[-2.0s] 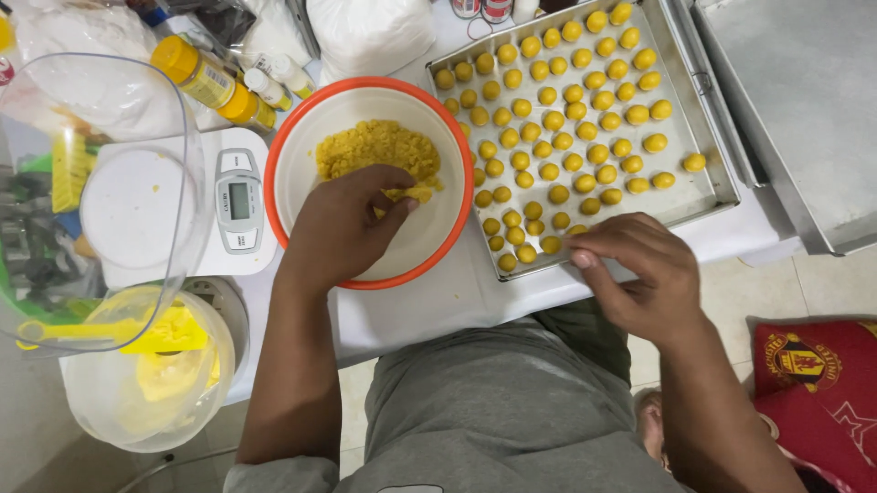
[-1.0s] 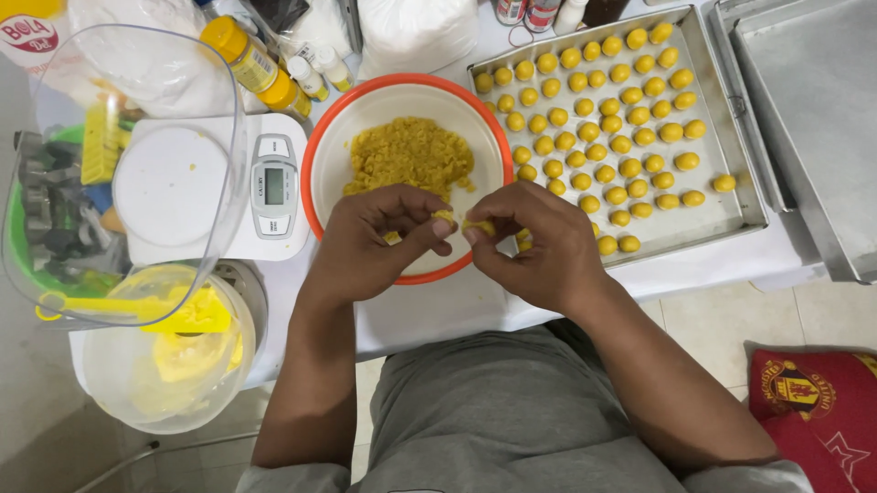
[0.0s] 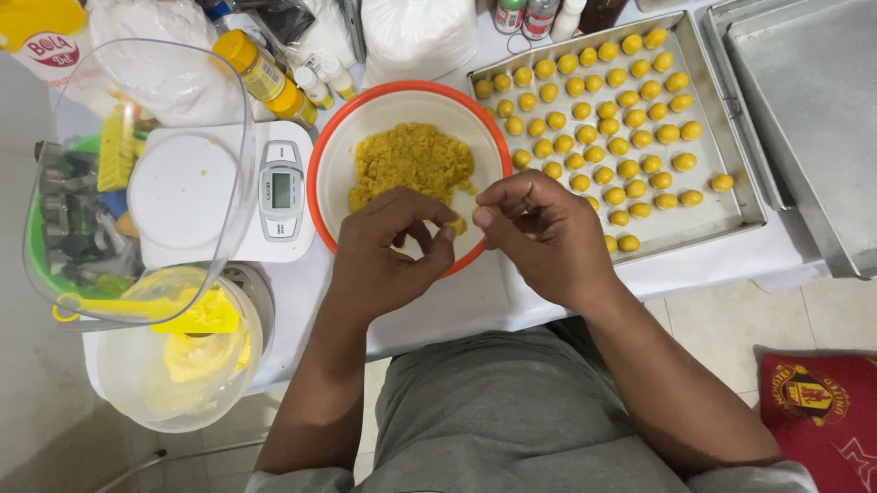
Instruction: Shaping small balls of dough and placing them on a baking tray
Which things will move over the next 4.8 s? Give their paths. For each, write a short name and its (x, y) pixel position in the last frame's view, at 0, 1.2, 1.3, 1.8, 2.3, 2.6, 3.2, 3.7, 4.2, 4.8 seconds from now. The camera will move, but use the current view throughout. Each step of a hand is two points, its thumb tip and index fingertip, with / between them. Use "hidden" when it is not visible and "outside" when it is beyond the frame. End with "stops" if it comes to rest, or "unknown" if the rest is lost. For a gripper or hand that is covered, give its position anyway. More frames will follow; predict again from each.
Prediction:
yellow dough ball: (456, 226) hidden hidden hidden hidden hidden hidden hidden hidden (418, 229)
left hand: (446, 229)/(458, 218) (302, 175)/(398, 112) (274, 178)/(362, 101) (259, 186)/(332, 103) (298, 174)/(378, 106) (296, 176)/(371, 106) (318, 176)/(399, 108) (300, 175)/(370, 101) (333, 167)/(415, 105) (345, 152)/(438, 102)
right hand: (480, 212)/(483, 197) (396, 280)/(382, 207) (398, 298)/(378, 233) (391, 298)/(364, 238) (400, 303)/(360, 262) (414, 311)/(376, 271) (431, 261)/(403, 213) (424, 266)/(396, 219) (426, 312)/(387, 258) (451, 290)/(418, 227)

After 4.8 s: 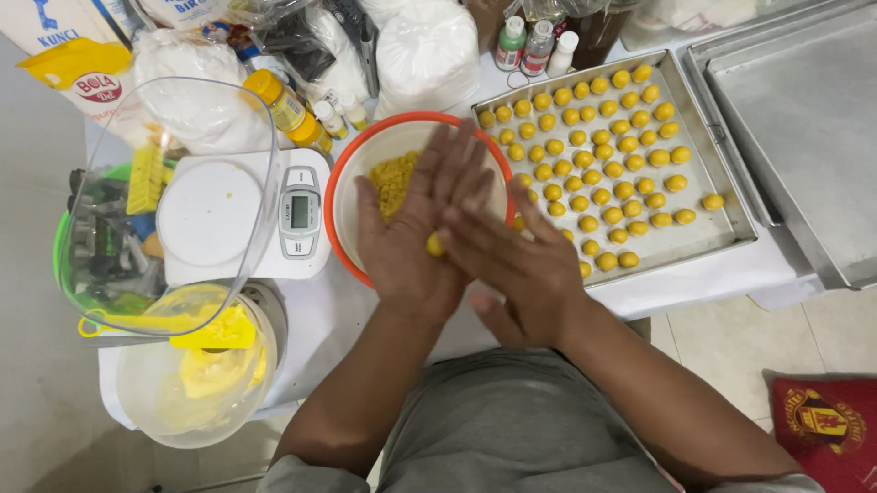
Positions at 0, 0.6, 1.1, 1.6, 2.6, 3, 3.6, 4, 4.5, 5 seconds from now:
yellow dough ball: (436, 244) (448, 235) (459, 228) hidden hidden (511, 263) (748, 216) (712, 175) (714, 154) (714, 154)
left hand: (369, 176)/(453, 130) (406, 186)/(490, 147) (385, 184)/(472, 140) (371, 182)/(450, 129) (384, 204)/(470, 150) (431, 208)/(525, 167) (455, 210)/(464, 218) (459, 206)/(464, 209) (585, 354)/(576, 285) (586, 371)/(577, 353)
right hand: (469, 298)/(437, 241) (449, 334)/(417, 269) (468, 288)/(446, 228) (463, 326)/(426, 290) (496, 314)/(467, 278) (506, 276)/(496, 248) (739, 226)/(750, 207) (712, 189)/(719, 165) (695, 298)/(602, 256) (694, 349)/(540, 340)

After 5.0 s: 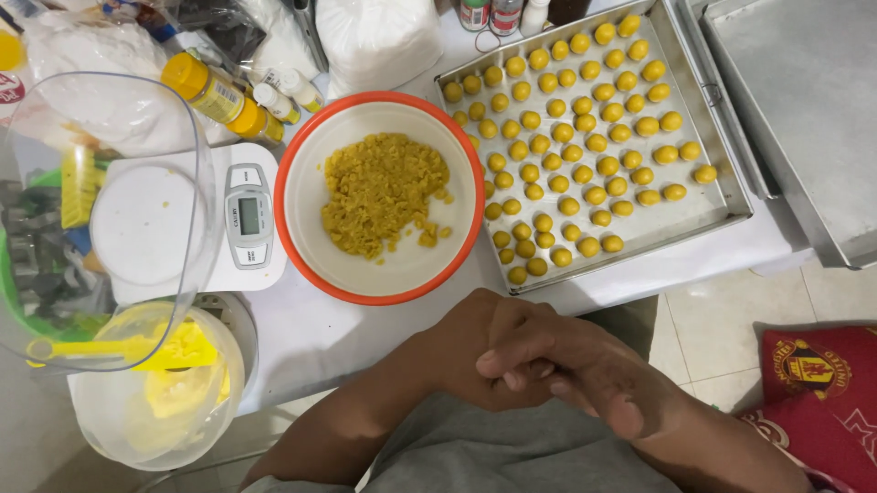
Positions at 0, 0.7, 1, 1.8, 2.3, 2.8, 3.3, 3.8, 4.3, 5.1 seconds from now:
left hand: (551, 380)/(544, 359) (513, 367)/(519, 359) (512, 370)/(526, 357) (506, 380)/(513, 372) (508, 377)/(516, 371) (502, 365)/(502, 349) (498, 363)/(497, 354) (510, 358)/(499, 354) (505, 367)/(494, 350) (407, 202)/(422, 181)
right hand: (641, 412)/(489, 371) (570, 403)/(475, 329) (549, 404)/(463, 333) (555, 391)/(467, 345) (551, 386)/(465, 345) (544, 376)/(461, 334) (534, 382)/(458, 340) (525, 379)/(455, 339) (517, 367)/(455, 332) (545, 299)/(505, 274)

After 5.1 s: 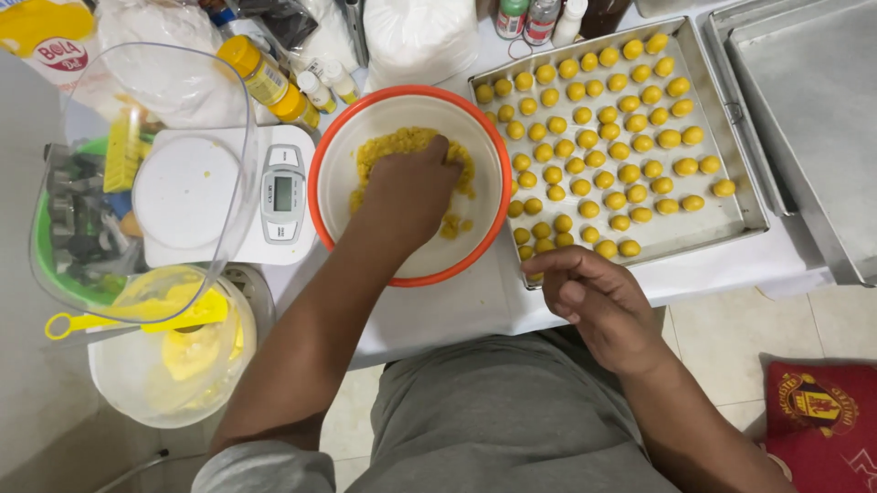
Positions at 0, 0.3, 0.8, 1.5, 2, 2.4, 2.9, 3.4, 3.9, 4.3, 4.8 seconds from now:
yellow dough ball: hidden hidden hidden (424, 210) hidden hidden hidden hidden hidden hidden (389, 206)
left hand: (432, 196)/(448, 178) (428, 216)/(429, 215) (435, 228)/(440, 228) (435, 224)/(431, 211) (370, 174)/(371, 178) (334, 182)/(337, 189) (331, 176)/(332, 180) (279, 169)/(349, 125) (311, 168)/(379, 117) (306, 168)/(388, 111) (273, 187)/(369, 114)
right hand: (566, 289)/(527, 265) (573, 280)/(539, 257) (565, 272)/(542, 253) (441, 235)/(421, 213) (441, 221)/(443, 216) (413, 234)/(423, 238) (406, 206)/(400, 194) (368, 278)/(331, 226) (375, 272)/(343, 197) (387, 279)/(353, 209) (400, 238)/(376, 184)

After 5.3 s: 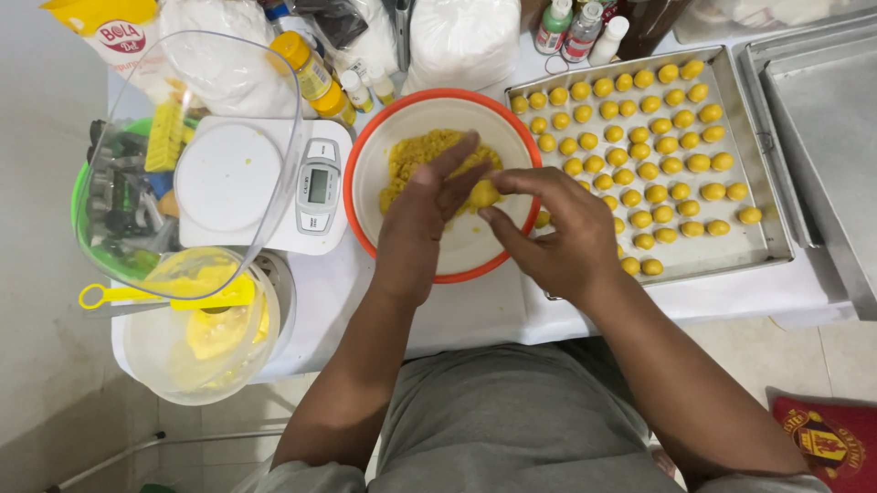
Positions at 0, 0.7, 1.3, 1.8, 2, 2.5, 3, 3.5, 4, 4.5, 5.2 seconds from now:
yellow dough ball: (484, 193) (472, 198) hidden hidden hidden hidden hidden (470, 217) (472, 217) (473, 217) (470, 229)
left hand: (420, 174)/(466, 137) (462, 194)/(474, 182) (381, 163)/(451, 121) (402, 158)/(484, 111) (368, 154)/(441, 97) (343, 156)/(419, 91) (376, 157)/(459, 107) (383, 159)/(483, 113) (378, 154)/(473, 102) (381, 163)/(482, 112) (376, 171)/(470, 117)
right hand: (485, 209)/(492, 180) (510, 186)/(501, 172) (431, 273)/(419, 203) (466, 257)/(440, 194) (460, 310)/(423, 258) (457, 271)/(430, 225) (456, 295)/(420, 252) (481, 253)/(451, 209) (467, 339)/(425, 261) (478, 258)/(451, 201) (478, 253)/(461, 208)

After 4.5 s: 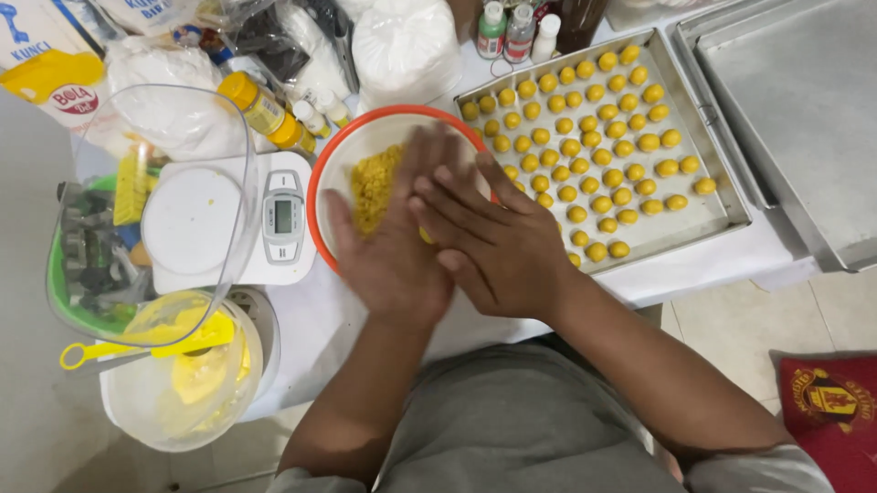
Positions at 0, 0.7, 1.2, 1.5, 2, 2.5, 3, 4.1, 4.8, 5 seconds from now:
yellow dough ball: (426, 234) (424, 247) (631, 201) (654, 229) (640, 242) (644, 241) (644, 241) hidden hidden hidden
left hand: (332, 195)/(423, 134) (329, 204)/(413, 140) (403, 203)/(429, 172) (407, 205)/(408, 190) (430, 246)/(425, 225) (418, 245)/(412, 231) (415, 239)/(403, 221) (399, 223)/(398, 235) (417, 247)/(396, 227) (406, 245)/(394, 222)
right hand: (439, 273)/(406, 221) (436, 268)/(413, 227) (619, 223)/(640, 205) (656, 243)/(655, 218) (645, 245)/(647, 227) (657, 250)/(650, 234) (673, 233)/(661, 225) (643, 204)/(628, 199) (632, 209)/(618, 203) (637, 207)/(621, 202)

